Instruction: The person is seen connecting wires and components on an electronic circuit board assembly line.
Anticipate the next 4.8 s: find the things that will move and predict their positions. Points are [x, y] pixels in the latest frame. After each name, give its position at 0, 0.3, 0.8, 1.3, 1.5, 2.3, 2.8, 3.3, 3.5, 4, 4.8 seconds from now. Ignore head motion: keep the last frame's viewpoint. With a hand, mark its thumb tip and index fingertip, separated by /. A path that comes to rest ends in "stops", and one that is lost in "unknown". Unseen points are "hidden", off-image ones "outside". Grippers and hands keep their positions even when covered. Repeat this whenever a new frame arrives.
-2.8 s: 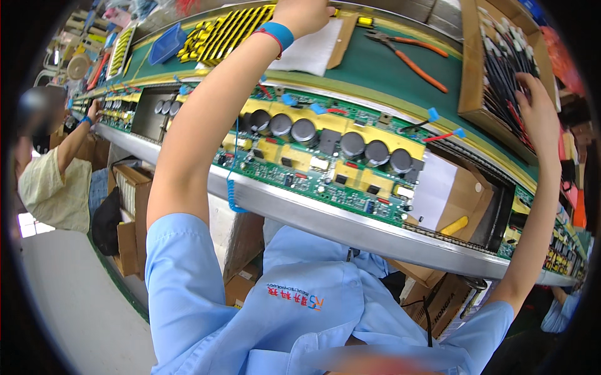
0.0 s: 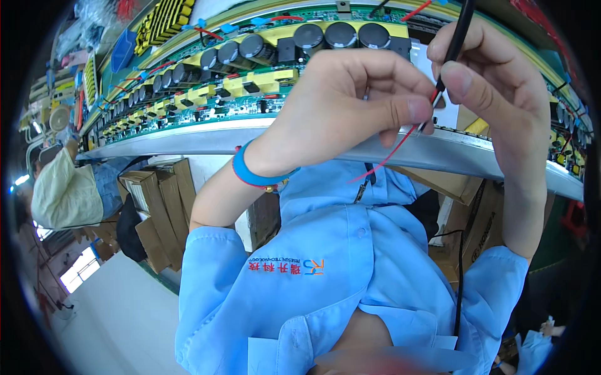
black sleeved cable with red lead: [455, 45] [413, 66] [234, 237] [298, 250] [292, 245] [328, 226] [340, 172] [362, 156] [363, 156] [375, 150] [383, 147]
left hand: [427, 113]/[423, 102] [394, 137]/[401, 118] [308, 186]/[310, 173] [340, 191]/[340, 198] [346, 202]/[344, 210] [353, 197]/[361, 201] [356, 149]/[369, 132] [355, 153]/[372, 137] [358, 155]/[373, 135] [369, 156]/[387, 138] [374, 148]/[393, 125]
right hand: [452, 73]/[431, 50] [416, 68]/[390, 34] [408, 191]/[393, 161] [421, 165]/[406, 147] [427, 151]/[413, 135] [402, 179]/[391, 151] [391, 139]/[383, 123] [394, 154]/[386, 130] [394, 154]/[387, 129] [388, 136]/[387, 127] [395, 139]/[395, 127]

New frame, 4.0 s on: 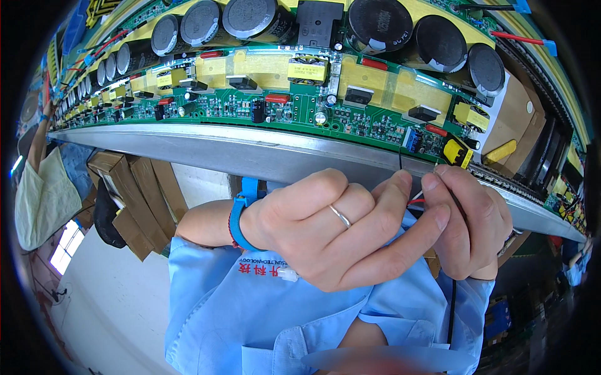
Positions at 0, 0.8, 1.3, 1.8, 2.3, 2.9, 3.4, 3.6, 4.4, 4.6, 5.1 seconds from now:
green circuit board with capacitors: [319, 67] [319, 67] [319, 67] [319, 67] [319, 67] [319, 52] [336, 58] [354, 59] [367, 80] stops
black sleeved cable with red lead: [411, 202] [421, 201] [426, 198] [413, 215] [388, 70] [400, 65] [420, 82] [404, 99] [384, 104] [382, 99] [380, 98]
left hand: [402, 207]/[435, 206] [413, 202]/[448, 194] [395, 237]/[406, 197] [375, 243]/[405, 223] [361, 133]/[396, 119] [292, 145]/[282, 121] [306, 155]/[285, 118] [300, 164]/[287, 121] [312, 168]/[319, 145] [386, 179]/[414, 153] [410, 185]/[434, 158]
right hand: [427, 180]/[432, 172] [433, 182]/[440, 172] [452, 173]/[447, 165] [453, 171]/[445, 154] [444, 153]/[447, 144] [452, 143]/[464, 114] [489, 204]/[497, 186] [490, 204]/[493, 184] [477, 171]/[484, 157] [478, 170]/[488, 160] [501, 168]/[509, 166]

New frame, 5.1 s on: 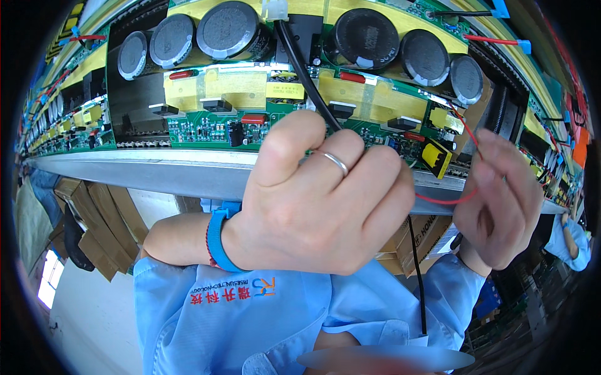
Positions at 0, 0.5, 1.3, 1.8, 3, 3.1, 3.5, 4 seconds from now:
black sleeved cable with red lead: [317, 98] [316, 90] [309, 86] [308, 82] [274, 61] [277, 62] [315, 77] [419, 83]
left hand: [363, 194]/[388, 161] [374, 194]/[392, 157] [386, 187]/[405, 151] [385, 160]/[405, 150] [381, 144]/[405, 143] [383, 143]/[406, 140] [391, 162]/[419, 154] [337, 202]/[402, 183]
right hand: [472, 163]/[482, 162] [478, 139]/[483, 128] [501, 134]/[488, 125] [492, 121]/[484, 110] [510, 149]/[511, 144] [496, 134]/[496, 125] [502, 137]/[501, 124] [566, 117]/[568, 92]

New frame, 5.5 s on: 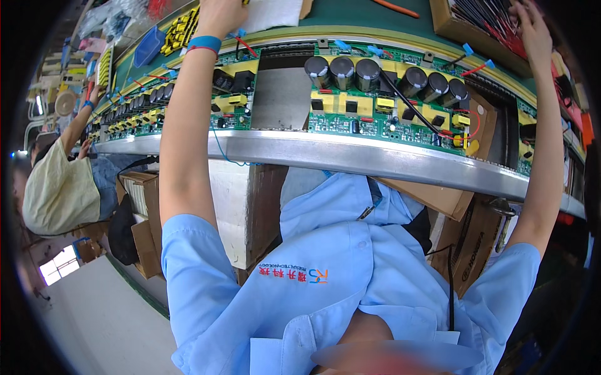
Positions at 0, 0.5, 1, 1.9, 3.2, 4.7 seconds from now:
black sleeved cable with red lead: hidden hidden [527, 145] [481, 90] [378, 209] [421, 180]
small yellow transformer: [244, 3] [365, 70] [384, 130] hidden [427, 139] [427, 139]
left hand: outside [351, 84]/[359, 53] [372, 142]/[387, 123] [429, 162]/[427, 149] [391, 179]/[395, 159] [396, 205]/[414, 189]

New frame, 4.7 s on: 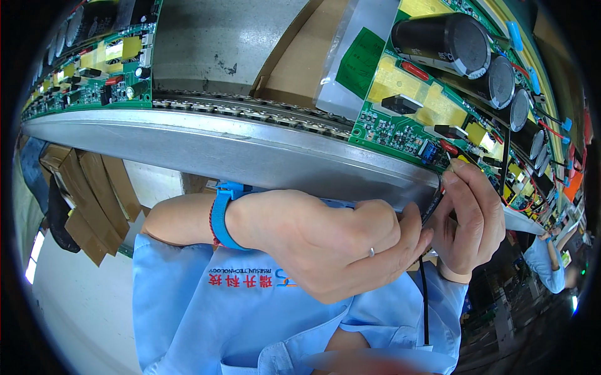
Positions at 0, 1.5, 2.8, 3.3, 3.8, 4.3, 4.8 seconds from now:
black sleeved cable with red lead: [427, 216] [478, 250] [482, 243] [483, 245] [535, 210] [509, 155] [535, 212]
left hand: [382, 238]/[414, 227] [434, 217]/[463, 206] [446, 222]/[450, 209] [452, 225]/[455, 210] [481, 182]/[486, 184] [464, 164]/[505, 159] [62, 130]/[51, 118]
right hand: [445, 175]/[451, 166] [514, 149]/[523, 147] [499, 137]/[507, 130] [501, 141]/[508, 132] [545, 170]/[559, 157] [537, 190]/[545, 165] [437, 192]/[428, 157]

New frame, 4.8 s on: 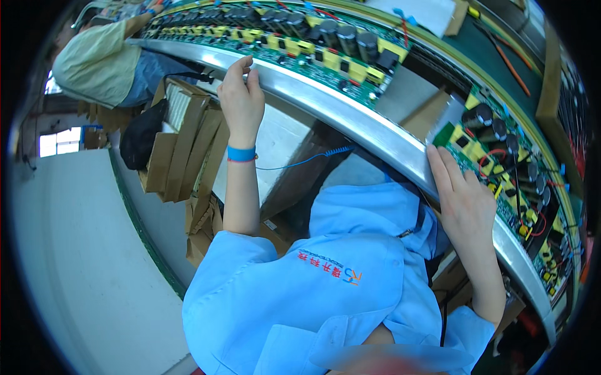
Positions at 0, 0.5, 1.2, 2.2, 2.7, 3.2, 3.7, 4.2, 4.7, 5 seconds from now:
green circuit board with capacitors: [333, 58] [328, 58] [386, 84] [401, 100] stops
black sleeved cable with red lead: hidden hidden hidden hidden hidden [500, 166] [469, 119] [366, 189] [360, 198] [362, 193]
small yellow transformer: hidden hidden hidden [411, 114] [444, 154] [446, 156] stops
left hand: [257, 69]/[254, 58] [264, 66]/[263, 58] [315, 52]/[318, 48] [393, 119]/[410, 93] [429, 160]/[445, 145] [444, 149]/[454, 138] [453, 161]/[447, 157] [399, 165]/[406, 157] [401, 178]/[411, 169] [403, 171]/[413, 159]
right hand: [446, 185]/[434, 147] [458, 188]/[456, 164] [502, 230]/[500, 215] [542, 93]/[547, 96] unknown

